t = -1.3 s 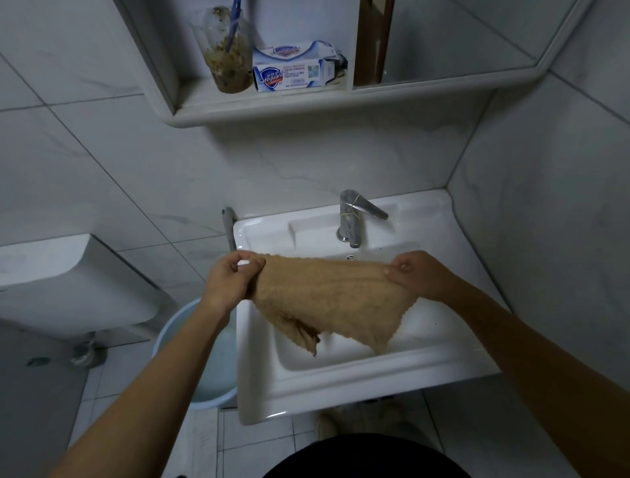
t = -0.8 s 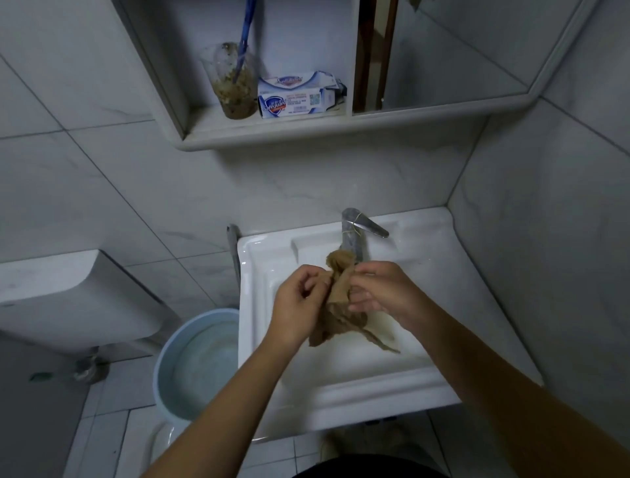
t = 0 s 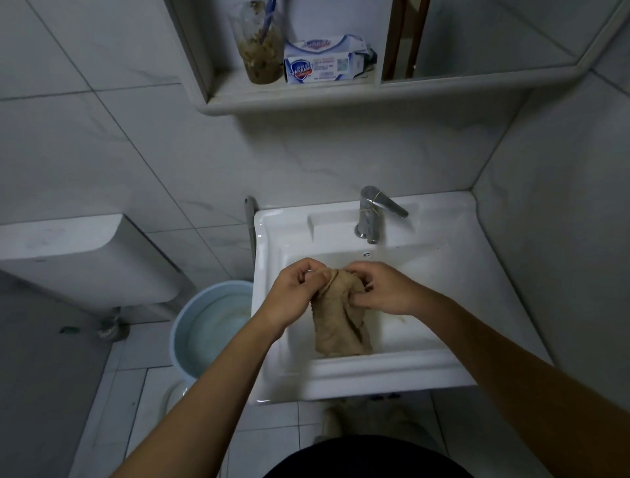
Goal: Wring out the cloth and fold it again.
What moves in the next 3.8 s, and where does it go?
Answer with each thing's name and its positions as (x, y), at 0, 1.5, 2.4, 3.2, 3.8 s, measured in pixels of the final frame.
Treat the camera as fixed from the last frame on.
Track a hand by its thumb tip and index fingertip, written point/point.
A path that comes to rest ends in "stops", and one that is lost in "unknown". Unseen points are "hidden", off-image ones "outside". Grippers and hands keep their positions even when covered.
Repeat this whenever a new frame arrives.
tan cleaning cloth: (340, 313) (366, 359) (355, 349) (354, 360) (346, 357)
left hand: (326, 272)/(329, 280) (340, 321)/(334, 332) (341, 362)/(339, 360) (339, 347)/(330, 341) (334, 355)/(336, 351)
right hand: (351, 302)/(342, 288) (381, 334)/(383, 338) (378, 366)/(368, 357) (365, 349)/(365, 348) (354, 370)/(347, 349)

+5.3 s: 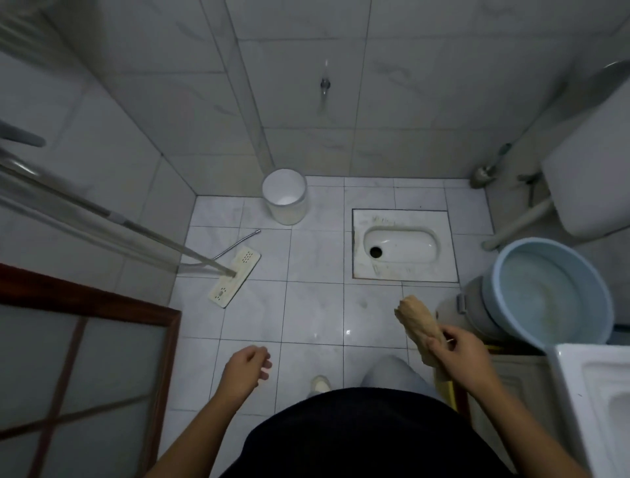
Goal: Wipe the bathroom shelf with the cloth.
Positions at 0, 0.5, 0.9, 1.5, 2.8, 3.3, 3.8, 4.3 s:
tan cleaning cloth: (421, 328) (362, 239) (276, 189) (280, 139) outside outside outside outside
left hand: (263, 351)/(270, 363) (232, 295)/(242, 303) (197, 322)/(209, 331) (164, 176)/(173, 179) (29, 45)/(47, 52) (38, 65)/(51, 70) (47, 74)/(61, 80) (57, 101)/(72, 106)
right hand: (428, 342)/(429, 341) (366, 242)/(369, 245) (283, 189)/(287, 193) (284, 139)/(285, 141) outside outside outside outside

